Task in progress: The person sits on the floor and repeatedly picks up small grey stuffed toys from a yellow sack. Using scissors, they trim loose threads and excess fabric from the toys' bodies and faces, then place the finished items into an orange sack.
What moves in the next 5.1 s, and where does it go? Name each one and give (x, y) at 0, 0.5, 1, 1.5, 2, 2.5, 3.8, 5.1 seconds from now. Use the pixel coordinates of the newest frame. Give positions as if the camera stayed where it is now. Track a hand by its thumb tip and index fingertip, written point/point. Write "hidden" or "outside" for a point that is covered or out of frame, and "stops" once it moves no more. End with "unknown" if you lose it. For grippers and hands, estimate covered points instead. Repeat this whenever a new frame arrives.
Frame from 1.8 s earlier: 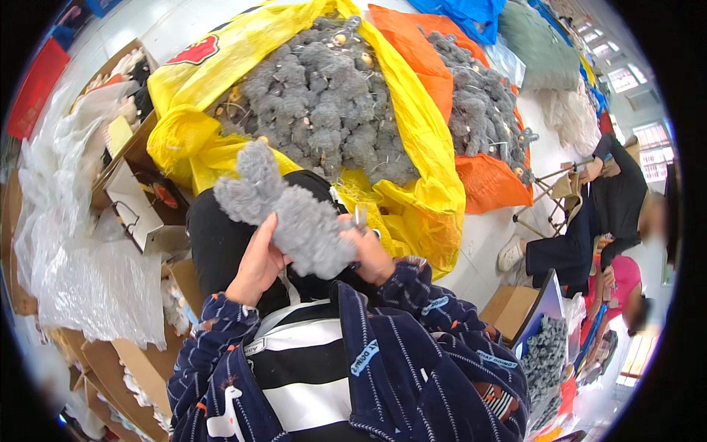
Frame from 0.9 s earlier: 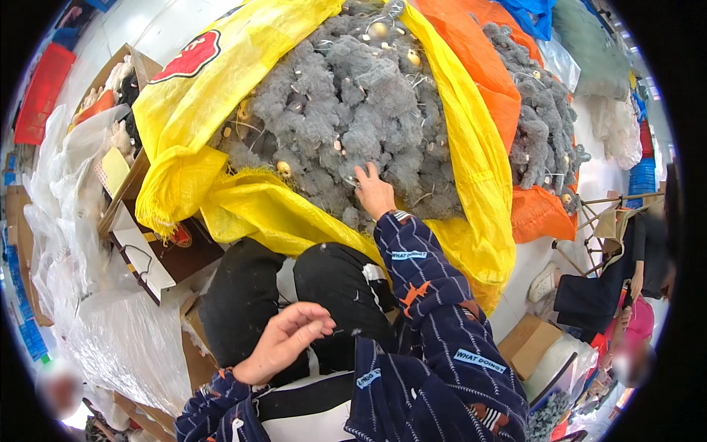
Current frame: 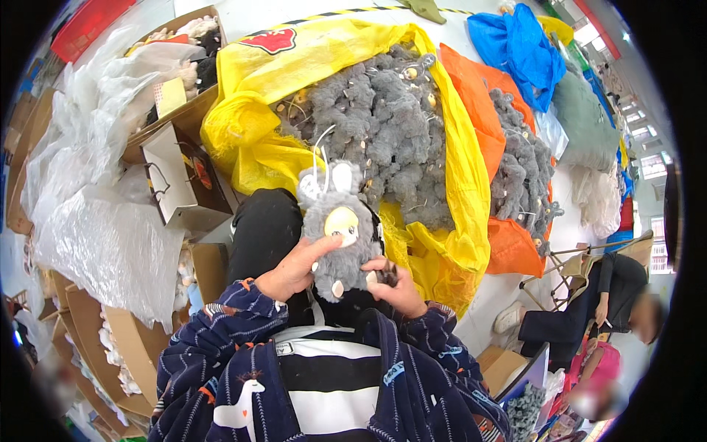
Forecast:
grey plush bunny doll: (338, 238) (336, 281) (337, 277) (347, 276) (358, 283) (344, 274) (351, 227) (343, 259)
small thread scissors: (387, 275) (382, 253) (389, 247) (397, 241) (405, 235) (406, 253) (373, 290) (401, 275)
left hand: (338, 240)/(352, 230) (335, 262)/(345, 256) (330, 253)/(335, 244) (350, 298)/(342, 251) (358, 308)/(360, 255) (346, 285)/(346, 247) (338, 259)/(337, 232) (322, 223)/(341, 229)
right hand: (372, 283)/(366, 268) (355, 263)/(355, 246) (357, 253)/(363, 241) (387, 248)/(385, 245) (384, 241)/(384, 230) (377, 248)/(385, 229) (364, 290)/(365, 279) (379, 291)/(376, 259)

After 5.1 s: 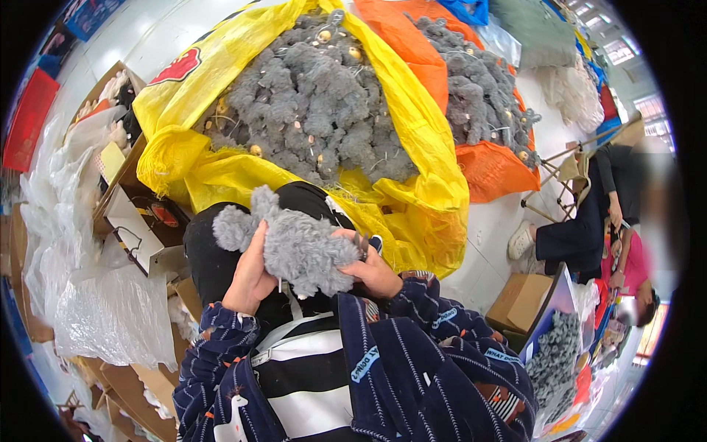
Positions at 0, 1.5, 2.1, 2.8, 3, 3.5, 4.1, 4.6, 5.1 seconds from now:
grey plush bunny doll: hidden hidden (317, 176) (302, 277) (299, 277) (289, 277) (307, 243) (289, 237) (293, 213)
small thread scissors: (360, 245) hidden hidden (342, 242) (347, 253) hidden hidden (351, 238) (347, 263)
left hand: (263, 222)/(288, 220) (292, 242)/(301, 238) (265, 208)/(295, 202) (292, 261)/(303, 252) (287, 256)/(295, 246) (264, 257)/(258, 233) (305, 286)/(302, 257) (299, 268)/(293, 243) (286, 246)/(289, 241)
right hand: (341, 270)/(329, 237) (346, 168)/(350, 150) (347, 203)/(339, 191) (309, 254)/(308, 236) (314, 257)/(312, 237) (298, 292)/(294, 247) (308, 263)/(315, 221) (327, 247)/(323, 243) (329, 265)/(328, 255)

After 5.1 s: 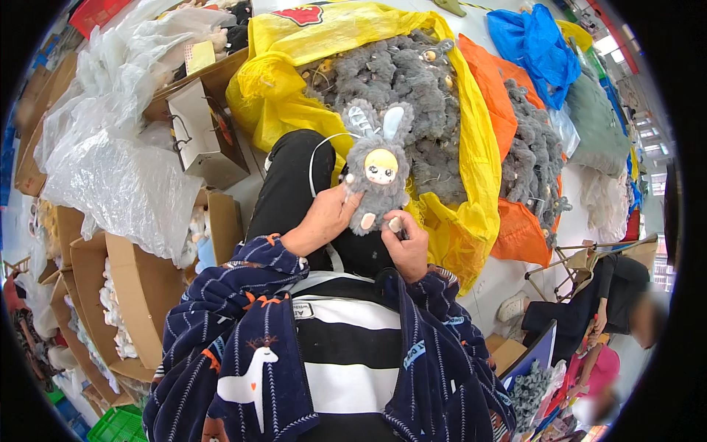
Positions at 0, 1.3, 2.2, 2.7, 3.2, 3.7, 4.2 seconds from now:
grey plush bunny doll: hidden hidden (399, 124) (387, 131) (352, 161) (363, 216) (360, 206)
small thread scissors: (401, 233) (406, 212) (408, 153) (408, 134) (421, 179) hidden hidden
left hand: (359, 195)/(359, 194) (39, 292)/(35, 269) (371, 177)/(374, 170) (366, 172)/(371, 165) (357, 189)/(348, 156) (354, 194)/(358, 185) (354, 242)/(359, 229)
right hand: (384, 228)/(387, 220) (390, 208)/(386, 200) (388, 138)/(400, 122) (399, 140)/(398, 130) (404, 180)/(396, 171) (386, 186)/(383, 181) (375, 241)/(383, 234)

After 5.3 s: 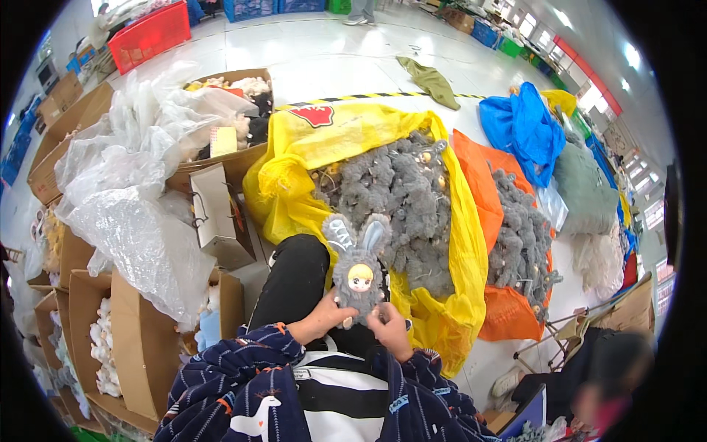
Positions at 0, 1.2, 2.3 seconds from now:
grey plush bunny doll: (358, 276) (336, 262) (282, 258)
small thread scissors: hidden (366, 325) (388, 316)
left hand: (357, 311)/(356, 290) (352, 288)/(345, 266) (276, 280)/(281, 263)

